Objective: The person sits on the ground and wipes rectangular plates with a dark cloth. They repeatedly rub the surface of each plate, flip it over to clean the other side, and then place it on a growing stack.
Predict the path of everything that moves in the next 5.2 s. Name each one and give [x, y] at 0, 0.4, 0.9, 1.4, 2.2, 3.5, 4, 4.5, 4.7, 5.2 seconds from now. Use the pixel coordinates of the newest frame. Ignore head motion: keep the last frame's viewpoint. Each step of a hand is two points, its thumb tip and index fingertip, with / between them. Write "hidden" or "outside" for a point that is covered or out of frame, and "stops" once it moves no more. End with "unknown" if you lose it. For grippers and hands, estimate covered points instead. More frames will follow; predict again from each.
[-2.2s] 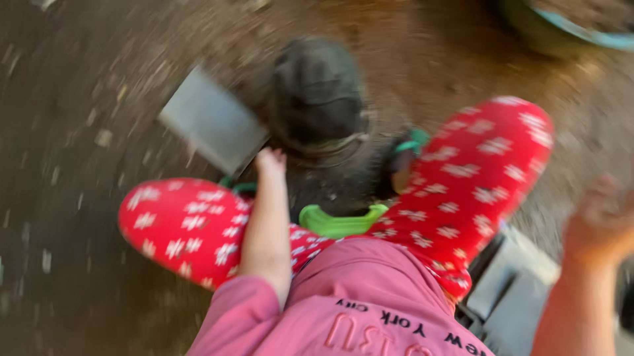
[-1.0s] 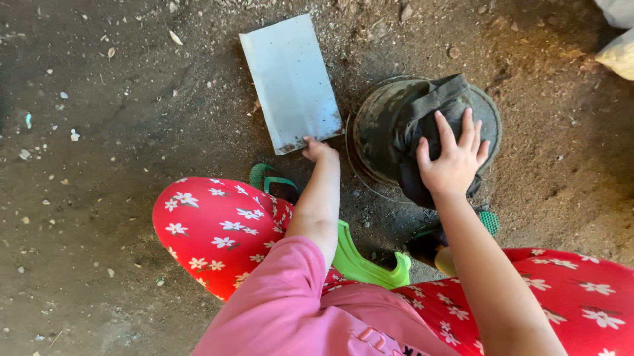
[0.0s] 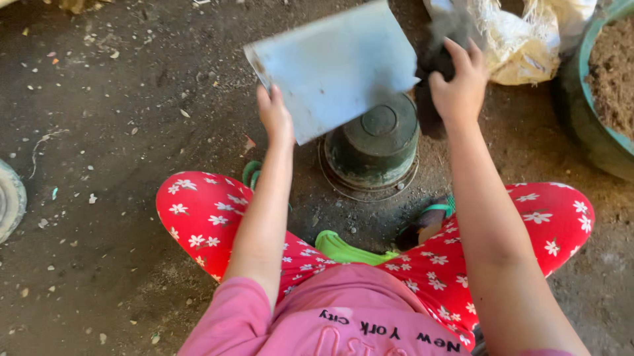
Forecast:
gray rectangular plate: [332, 71] [389, 141] [378, 149] [366, 146] [385, 131] [375, 130] [364, 147] [356, 144] [361, 145] [357, 131]
dark cloth: [441, 69] [349, 156] [456, 84] [465, 117] [537, 121] [344, 148] [465, 77] [414, 135] [492, 151] [357, 52]
left hand: [275, 85]/[276, 81] [313, 162]/[313, 154] [310, 151]/[314, 153] [302, 157]/[308, 158] [456, 41]/[453, 32] [289, 149]/[290, 153] [292, 144]/[292, 149] [296, 143]/[290, 148] [291, 140]/[290, 148] [318, 104]/[318, 106]
right hand: [438, 77]/[446, 45] [335, 163]/[330, 144] [439, 88]/[438, 67] [448, 100]/[448, 92] [511, 106]/[504, 78] [315, 155]/[306, 139] [450, 67]/[451, 54] [409, 151]/[407, 135] [489, 130]/[493, 113] [368, 87]/[346, 63]

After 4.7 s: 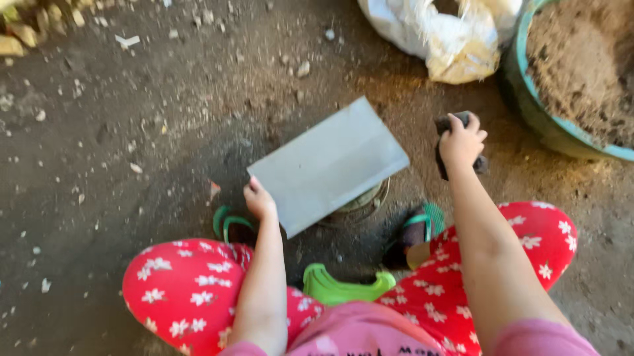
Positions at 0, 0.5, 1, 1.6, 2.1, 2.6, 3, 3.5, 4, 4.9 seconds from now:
gray rectangular plate: [327, 166] [318, 167] [325, 131] [332, 44] [309, 70] [329, 145] [327, 142] [327, 142] [324, 146] [363, 145]
dark cloth: [454, 146] [299, 91] [452, 117] [373, 128] [442, 124] [450, 115] [447, 117] [463, 104] [477, 107] [316, 158]
left hand: [254, 175]/[255, 182] [272, 146]/[273, 147] [251, 150]/[257, 160] [282, 146]/[285, 136] [258, 144]/[262, 140] [302, 213]/[319, 202] [358, 180]/[356, 157] [420, 99]/[416, 108] [273, 172]/[251, 175] [290, 184]/[287, 188]
right hand: [448, 133]/[448, 116] [320, 131]/[290, 112] [475, 96]/[468, 82] [385, 99]/[380, 102] [449, 112]/[452, 102] [455, 110]/[474, 87] [455, 101]/[463, 75] [475, 83]/[484, 72] [497, 81]/[499, 73] [296, 189]/[285, 175]

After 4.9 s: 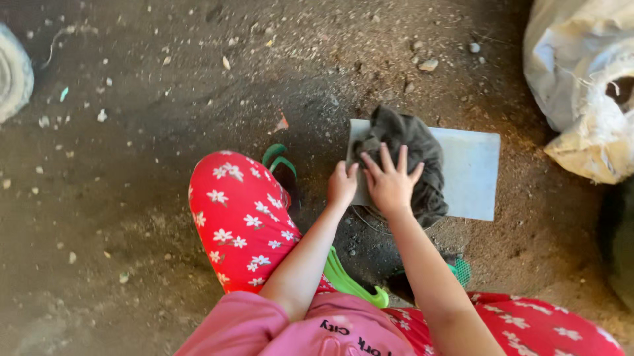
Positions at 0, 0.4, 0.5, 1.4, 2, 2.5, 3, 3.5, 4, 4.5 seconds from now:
gray rectangular plate: [448, 170] [432, 171] [432, 170] [409, 174] [427, 159] [419, 163] [419, 163] [398, 173] [384, 189] [431, 180]
dark cloth: [401, 156] [507, 200] [522, 199] [493, 170] [398, 181] [605, 199] [601, 243] [579, 242] [558, 231] [391, 171]
left hand: [355, 163]/[349, 163] [359, 163]/[354, 165] [360, 162]/[356, 165] [351, 166]/[344, 170] [351, 165]/[354, 166] [410, 180]/[408, 163] [601, 171]/[606, 120] [444, 173]/[468, 130] [363, 136]/[334, 130] [339, 152]/[339, 156]
right hand: [364, 172]/[362, 154] [517, 180]/[519, 169] [541, 186]/[541, 179] [485, 163]/[490, 146] [383, 192]/[377, 171] [607, 210]/[618, 181] [601, 227]/[597, 198] [594, 234]/[599, 205] [573, 221]/[573, 194] [362, 188]/[360, 162]

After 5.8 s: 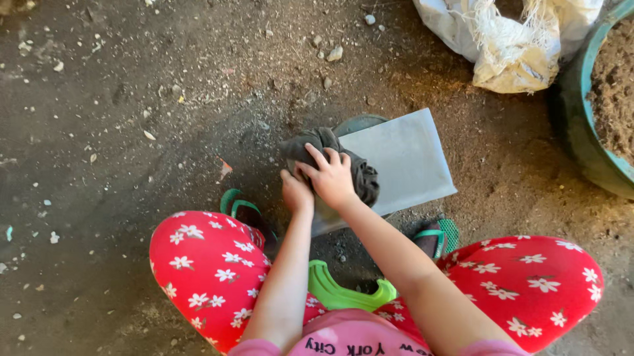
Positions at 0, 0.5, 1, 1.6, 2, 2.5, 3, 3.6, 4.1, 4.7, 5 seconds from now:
gray rectangular plate: [381, 168] [368, 177] [347, 160] [359, 151] [365, 132] [373, 145] [360, 159] [413, 107] [380, 68] [393, 81] [334, 79]
dark cloth: [335, 166] [435, 132] [397, 135] [463, 173] [445, 93] [505, 139] [422, 161] [476, 132] [375, 192] [397, 193] [474, 169]
left hand: [299, 163]/[294, 174] [299, 162]/[291, 171] [285, 162]/[284, 169] [292, 155]/[295, 160] [307, 129]/[305, 124] [289, 143]/[289, 140] [310, 142]/[311, 137] [319, 152]/[321, 147] [288, 134]/[288, 122] [331, 153]/[333, 138] [277, 137]/[275, 126]
right hand: [313, 175]/[300, 164] [441, 118]/[435, 105] [398, 151]/[385, 136] [471, 154]/[470, 136] [458, 115]/[446, 70] [515, 135]/[517, 118] [451, 144]/[450, 116] [518, 98]/[490, 80] [393, 166]/[400, 147] [402, 179]/[409, 164] [476, 164]/[489, 148]

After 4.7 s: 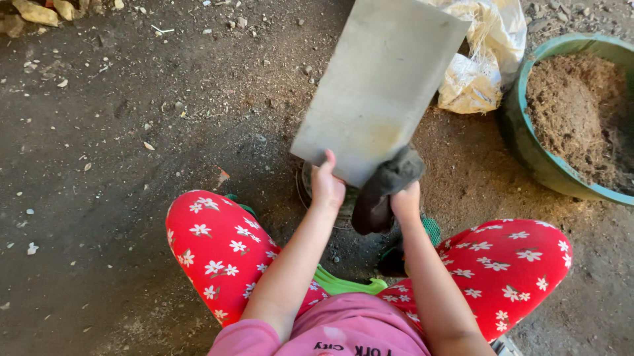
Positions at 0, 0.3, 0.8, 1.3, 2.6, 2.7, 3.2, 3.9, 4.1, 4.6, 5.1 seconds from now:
gray rectangular plate: [378, 89] [331, 87] [414, 122] [356, 168] [348, 173] [350, 170] [356, 155] [355, 152] [353, 157] [351, 163] [361, 123]
dark cloth: [384, 188] [446, 163] [367, 129] [480, 155] [420, 144] [434, 147] [334, 180] [323, 166] [307, 165] [369, 130] [469, 111]
left hand: [327, 151]/[327, 142] [281, 136]/[278, 129] [316, 172]/[316, 162] [314, 194]/[327, 196] [289, 190]/[294, 188] [287, 186]/[290, 185] [283, 174]/[290, 183] [299, 199]/[297, 192] [297, 196]/[296, 190] [298, 185]/[286, 178] [300, 105]/[302, 102]
right hand: [388, 175]/[392, 163] [447, 158]/[456, 145] [376, 165]/[368, 147] [507, 150]/[503, 118] [425, 133]/[427, 121] [439, 127]/[438, 113] [332, 204]/[322, 198] [342, 184]/[318, 168] [298, 177]/[281, 172] [373, 117]/[370, 100] [494, 94]/[509, 60]

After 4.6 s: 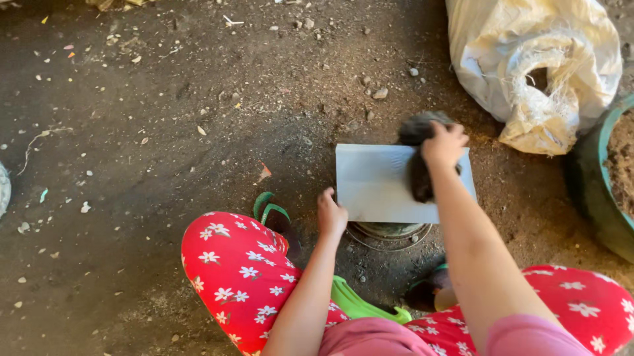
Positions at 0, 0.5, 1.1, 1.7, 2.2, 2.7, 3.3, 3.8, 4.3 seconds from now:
gray rectangular plate: [398, 184] [423, 148] [397, 148] [383, 120] [470, 79] [415, 69] [368, 188] [374, 189] [395, 156]
dark cloth: [424, 153] [549, 157] [475, 135] [479, 200] [474, 149] [481, 177] [416, 174] [421, 169] [513, 189]
left hand: [340, 196]/[329, 186] [362, 119]/[365, 116] [339, 121]/[344, 118] [300, 112]/[309, 113] [353, 115]/[359, 107] [321, 99]/[331, 92] [322, 173]/[325, 176] [328, 193]/[330, 195] [332, 151]/[335, 147]
right hand: [431, 141]/[431, 123] [586, 145]/[611, 110] [475, 154]/[473, 135] [519, 197]/[504, 182] [544, 131]/[525, 110] [530, 176]/[519, 181] [433, 142]/[443, 138] [404, 185]/[407, 169] [543, 175]/[546, 161]

